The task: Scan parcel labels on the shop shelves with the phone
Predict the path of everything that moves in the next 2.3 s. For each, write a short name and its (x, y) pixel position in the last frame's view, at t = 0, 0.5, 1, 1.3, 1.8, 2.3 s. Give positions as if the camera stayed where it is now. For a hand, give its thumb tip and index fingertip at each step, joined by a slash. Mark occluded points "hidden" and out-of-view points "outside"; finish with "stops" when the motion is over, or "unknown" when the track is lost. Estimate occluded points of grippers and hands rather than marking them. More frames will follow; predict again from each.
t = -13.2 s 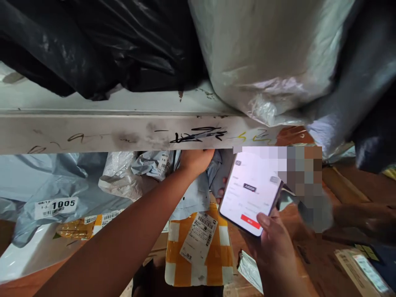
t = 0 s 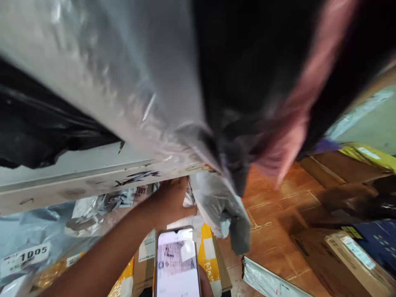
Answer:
white plastic mailer bag: hidden (232, 210) (205, 235) stops

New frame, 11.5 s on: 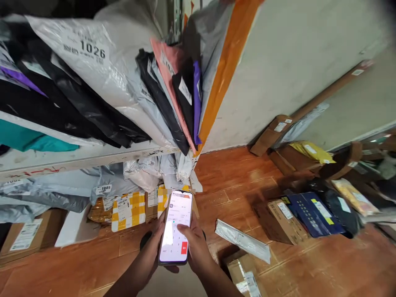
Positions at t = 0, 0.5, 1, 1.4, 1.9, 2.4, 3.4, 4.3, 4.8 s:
left hand: (168, 220)/(168, 210) (170, 216)/(167, 199) (170, 221)/(172, 201) (164, 225)/(163, 198) (161, 250)/(165, 198) (169, 227)/(161, 198) (166, 242)/(160, 201) (161, 236)/(162, 200) (158, 230)/(169, 202)
right hand: (177, 226)/(182, 205) (181, 220)/(184, 198) (173, 242)/(184, 201) (181, 236)/(183, 198) (169, 240)/(181, 197) (177, 243)/(183, 195) (172, 251)/(185, 201) (187, 244)/(182, 201) (193, 228)/(179, 197)

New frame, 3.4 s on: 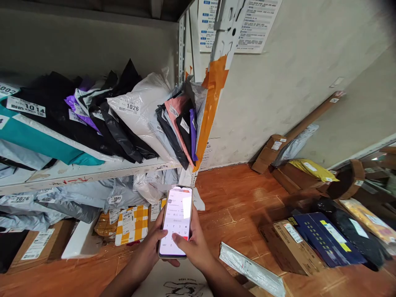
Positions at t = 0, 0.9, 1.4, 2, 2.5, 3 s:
smartphone: (176, 221) (176, 221) (175, 217) (189, 209) (185, 186) (185, 182)
left hand: (169, 229)/(165, 205) (165, 226)/(166, 205) (164, 223)/(172, 206) (171, 187)/(174, 181) (175, 182)/(177, 178) (175, 182)/(176, 176)
right hand: (173, 234)/(184, 202) (184, 234)/(182, 204) (189, 219)/(179, 199) (196, 207)/(180, 211) (177, 189)/(181, 184) (178, 185)/(184, 177)

